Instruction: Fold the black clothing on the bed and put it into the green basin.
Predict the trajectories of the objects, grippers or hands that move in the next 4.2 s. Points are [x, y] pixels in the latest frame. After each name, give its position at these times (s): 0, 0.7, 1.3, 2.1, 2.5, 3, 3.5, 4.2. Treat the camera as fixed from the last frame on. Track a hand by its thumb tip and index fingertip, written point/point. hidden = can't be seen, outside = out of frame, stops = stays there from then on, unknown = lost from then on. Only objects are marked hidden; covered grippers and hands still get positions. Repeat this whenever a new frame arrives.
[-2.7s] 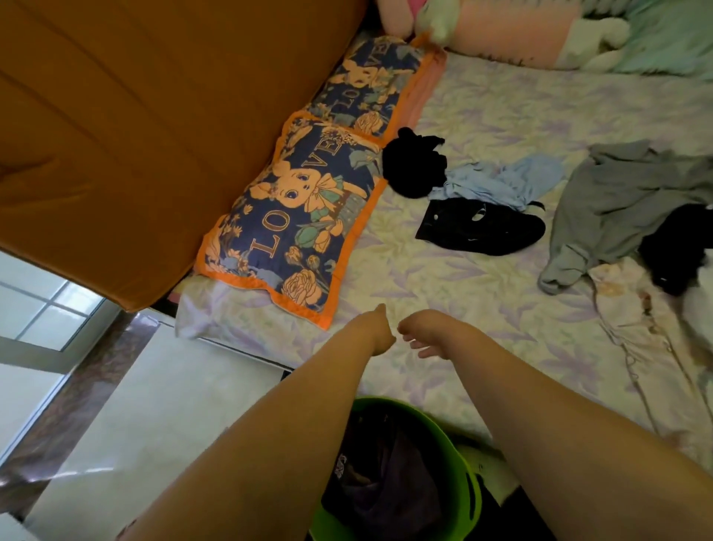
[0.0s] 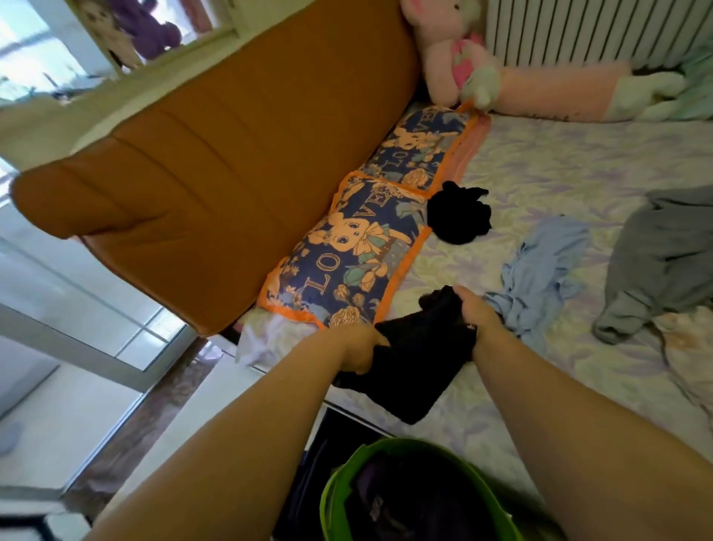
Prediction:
black pants with white trim: [414, 355] [424, 374] [395, 387] [388, 423] [353, 403] [343, 416] [313, 446] [315, 412]
left hand: [356, 364]/[386, 356] [396, 305]/[410, 297] [327, 324]/[317, 324] [359, 343]/[338, 342] [261, 310]/[253, 297] [219, 323]/[227, 310] [223, 351]/[242, 332] [240, 365]/[258, 347]
right hand: [444, 288]/[443, 303] [407, 276]/[394, 281] [449, 251]/[427, 255] [365, 295]/[368, 284] [365, 346]/[356, 327] [370, 304]/[373, 298] [367, 372]/[366, 361] [351, 316]/[357, 313]

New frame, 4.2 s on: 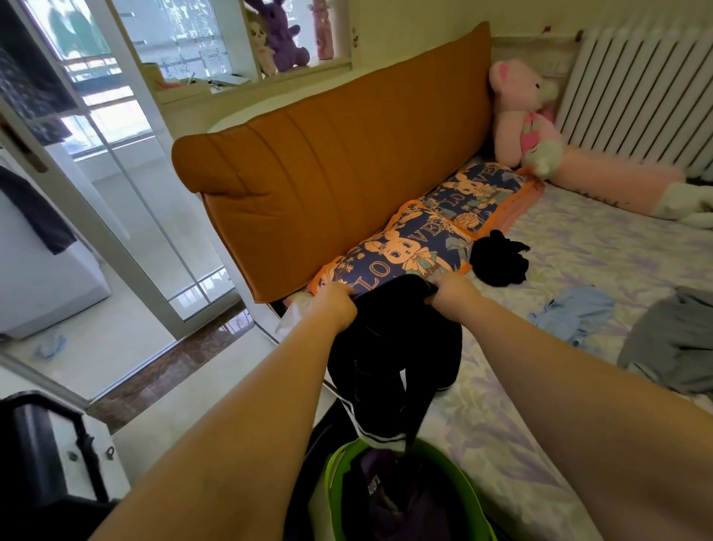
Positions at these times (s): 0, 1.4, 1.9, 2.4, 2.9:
black pants with white trim: [396, 351] [401, 372] [407, 470] [403, 504] [415, 486]
left hand: [347, 309]/[355, 302] [382, 353]/[380, 331] [398, 445]/[381, 437] [385, 442]/[373, 436] [426, 401]/[412, 390]
right hand: [429, 298]/[430, 299] [401, 332]/[390, 326] [416, 443]/[411, 444] [422, 432]/[419, 421] [439, 404]/[435, 395]

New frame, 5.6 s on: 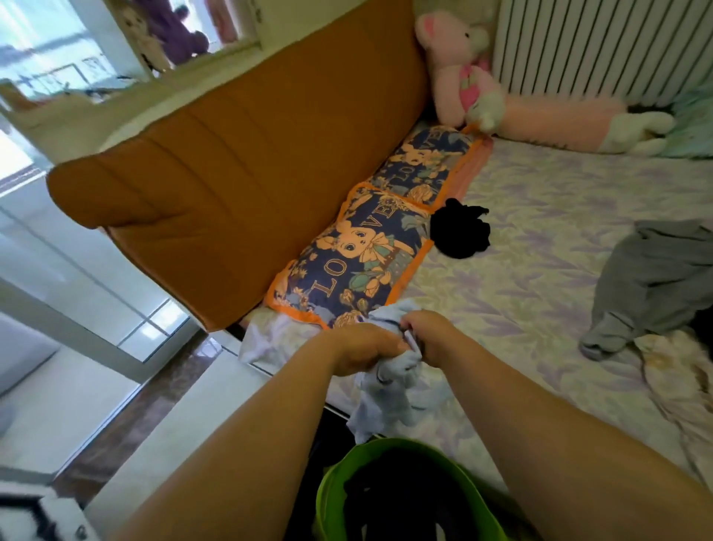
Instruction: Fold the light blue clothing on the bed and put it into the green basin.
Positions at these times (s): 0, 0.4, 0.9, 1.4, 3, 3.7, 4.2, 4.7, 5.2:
light blue garment: [390, 374] [375, 368] [368, 386] [336, 376] [308, 396] [305, 435] [332, 466] [372, 498] [410, 521]
left hand: [408, 351]/[405, 362] [340, 399]/[333, 352] [296, 297]/[305, 299] [299, 261]/[310, 264] [274, 365]/[268, 349] [274, 355]/[280, 365] [313, 404]/[292, 368] [373, 488]/[352, 493] [360, 484]/[346, 482]
right hand: [401, 329]/[400, 337] [377, 326]/[385, 309] [372, 327]/[386, 331] [414, 346]/[421, 338] [315, 322]/[315, 313] [292, 365]/[295, 366] [320, 382]/[311, 370] [380, 478]/[382, 479] [412, 453]/[420, 446]

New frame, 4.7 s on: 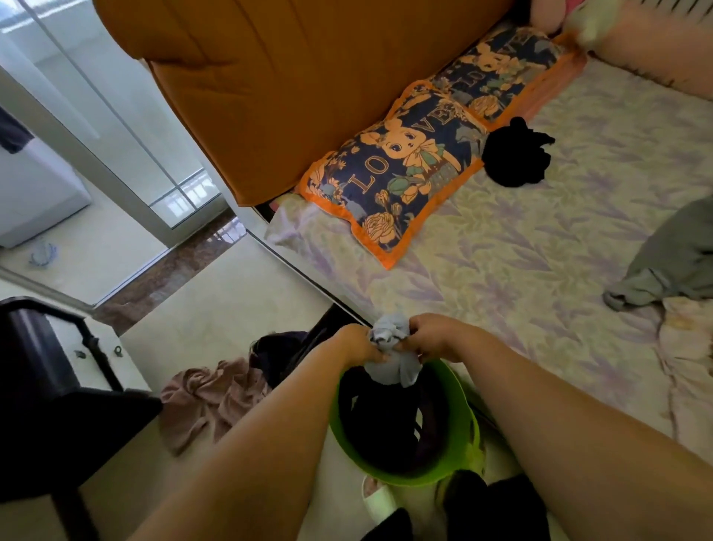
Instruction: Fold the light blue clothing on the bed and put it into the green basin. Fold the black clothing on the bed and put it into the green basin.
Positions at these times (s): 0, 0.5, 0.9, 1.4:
light blue garment: [391, 351] [391, 409] stops
left hand: [386, 352]/[369, 349] [372, 351]/[358, 349] [406, 311]/[397, 306] [452, 213]/[444, 211]
right hand: [397, 343]/[399, 343] [424, 338]/[431, 336] [427, 303]/[421, 304] [460, 209]/[453, 217]

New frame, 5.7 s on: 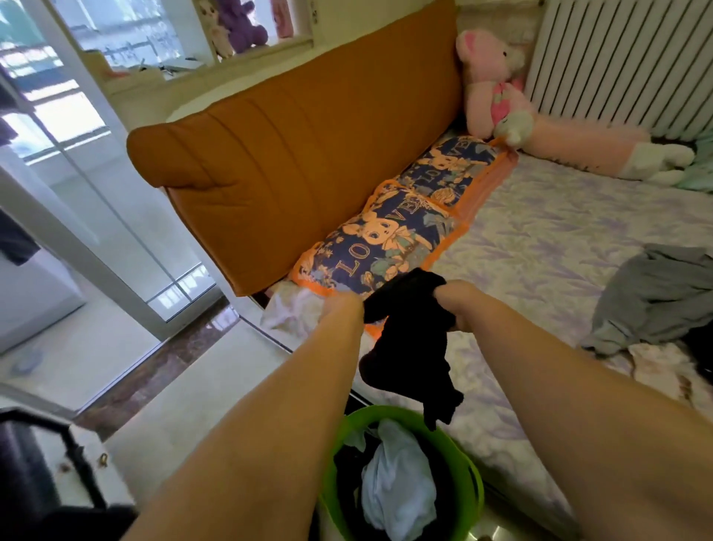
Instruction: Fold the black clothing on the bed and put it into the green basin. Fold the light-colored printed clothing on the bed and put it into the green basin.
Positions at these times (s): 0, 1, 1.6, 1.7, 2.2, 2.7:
small black garment: [410, 340] [421, 469] stops
cream printed garment: [668, 374] [668, 374] [668, 374] [668, 374] [668, 374] outside
left hand: [357, 295]/[359, 297] [376, 417]/[369, 432] [497, 358]/[483, 366] [532, 351]/[519, 359] [662, 356]/[652, 365] [654, 373]/[651, 378]
right hand: [435, 297]/[429, 301] [397, 406]/[409, 413] [498, 356]/[494, 367] [533, 351]/[528, 362] [660, 368]/[653, 379] [664, 378]/[664, 387]

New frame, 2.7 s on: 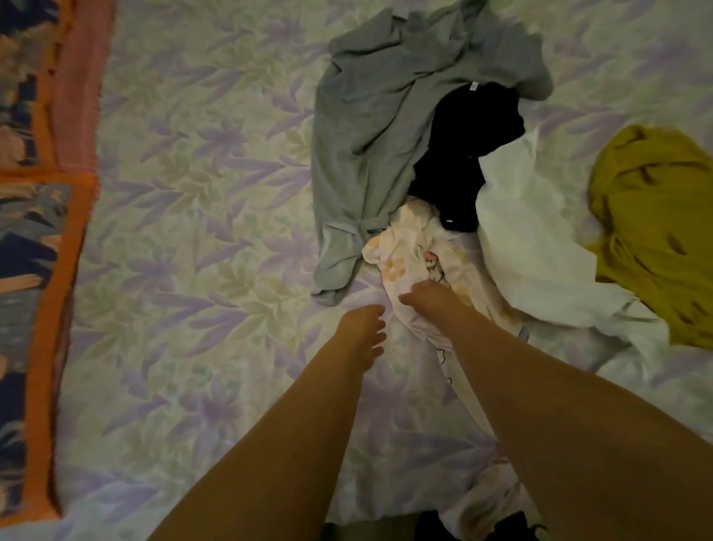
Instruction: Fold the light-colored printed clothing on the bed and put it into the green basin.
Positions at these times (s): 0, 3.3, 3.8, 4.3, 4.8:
cream printed garment: [446, 292] hidden hidden hidden outside

